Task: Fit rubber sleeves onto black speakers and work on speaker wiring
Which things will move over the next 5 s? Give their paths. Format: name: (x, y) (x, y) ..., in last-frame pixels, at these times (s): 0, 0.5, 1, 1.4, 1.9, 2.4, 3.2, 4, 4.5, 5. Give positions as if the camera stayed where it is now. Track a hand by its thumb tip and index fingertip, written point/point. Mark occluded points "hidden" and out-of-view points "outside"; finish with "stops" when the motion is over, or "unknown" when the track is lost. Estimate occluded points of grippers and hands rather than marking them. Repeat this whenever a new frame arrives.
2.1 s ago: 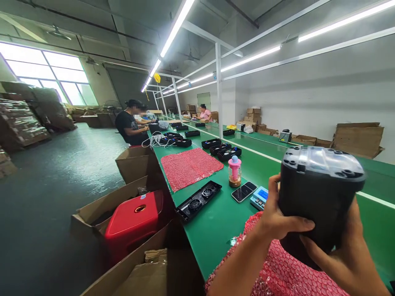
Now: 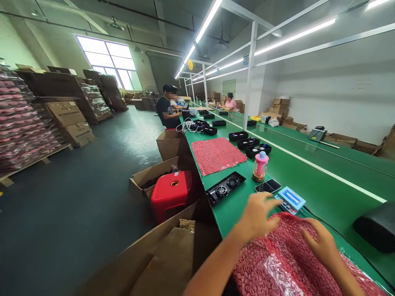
black speaker front panel: (225, 187) (234, 184) (329, 238) (343, 245) (333, 237) hidden hidden hidden hidden hidden
left hand: (276, 219)/(278, 201) (228, 201)/(218, 179) (315, 277)/(293, 225) (321, 239)/(323, 239) (315, 230)/(315, 235) (320, 234)/(317, 235) (324, 245)/(322, 248) (315, 249)/(318, 252) (316, 252)/(318, 253) (233, 283)/(238, 265)
right hand: (304, 227)/(302, 222) (294, 250)/(286, 242) (343, 255)/(302, 215) (373, 245)/(323, 218) (350, 222)/(325, 219) unknown

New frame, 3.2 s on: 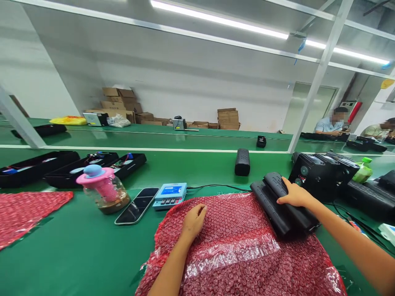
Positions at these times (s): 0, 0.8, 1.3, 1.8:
black textured rubber sleeve: (290, 202) (266, 189) (266, 189) hidden
left hand: (206, 208)/(208, 210) (205, 216)/(208, 215) (206, 217)/(208, 216) outside

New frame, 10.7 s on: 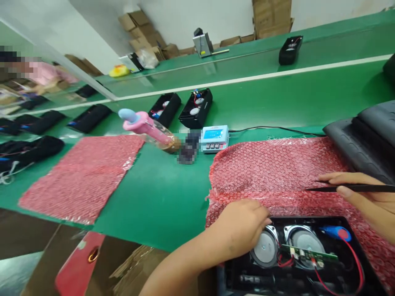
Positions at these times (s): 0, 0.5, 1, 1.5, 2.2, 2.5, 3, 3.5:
black speaker panel with wiring and blue battery: (293, 255) (289, 249) (289, 245) (282, 246) (280, 241) (280, 243) (279, 244) (275, 244)
black tweezers: hidden (356, 201) (349, 229) (341, 231) (336, 248) (334, 250) (327, 261) (349, 259)
left hand: (268, 221)/(267, 221) (265, 212)/(266, 216) (265, 209)/(263, 216) (266, 211)/(261, 218) (258, 217)/(265, 221) (258, 218)/(265, 220) (257, 215)/(264, 221) (253, 213)/(263, 220)

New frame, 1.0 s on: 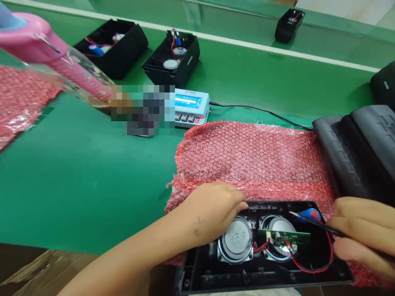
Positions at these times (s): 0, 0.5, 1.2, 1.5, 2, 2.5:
black speaker panel with wiring and blue battery: (265, 245) (258, 247) (257, 242) (257, 244) (255, 246) (251, 246)
black tweezers: (338, 233) (325, 233) (322, 253) (320, 257) (310, 268) (341, 272)
left hand: (244, 204)/(238, 211) (244, 206)/(236, 213) (233, 213)/(241, 217) (233, 213)/(241, 216) (231, 210)/(239, 216) (228, 208)/(238, 216)
right hand: (333, 237)/(327, 235) (297, 223)/(304, 231) (286, 227)/(297, 232) (282, 231)/(307, 243) (276, 235)/(300, 249) (292, 233)/(306, 246)

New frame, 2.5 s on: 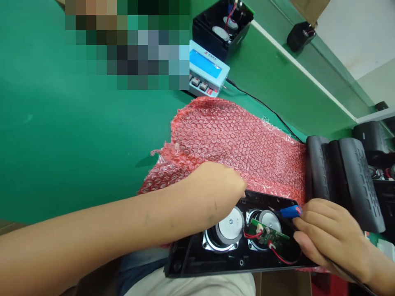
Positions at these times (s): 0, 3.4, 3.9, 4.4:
black speaker panel with wiring and blue battery: (244, 233) (242, 243) (242, 241) (237, 241)
black tweezers: (327, 258) (304, 254) (302, 250) (302, 256)
right hand: (289, 225)/(295, 237) (276, 221)/(285, 234) (274, 216)/(283, 228) (274, 220)/(283, 229)

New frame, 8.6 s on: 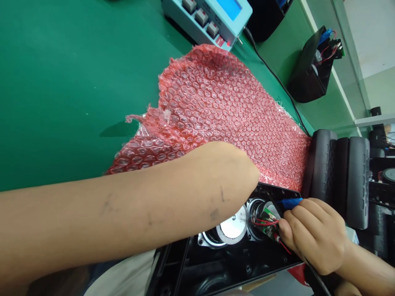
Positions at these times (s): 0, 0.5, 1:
black tweezers: (304, 259) (310, 260) (315, 262)
left hand: (222, 187)/(230, 197) (233, 177)/(228, 187) (225, 181)/(234, 188)
right hand: (279, 218)/(284, 230) (273, 212)/(289, 229) (285, 222)/(300, 238)

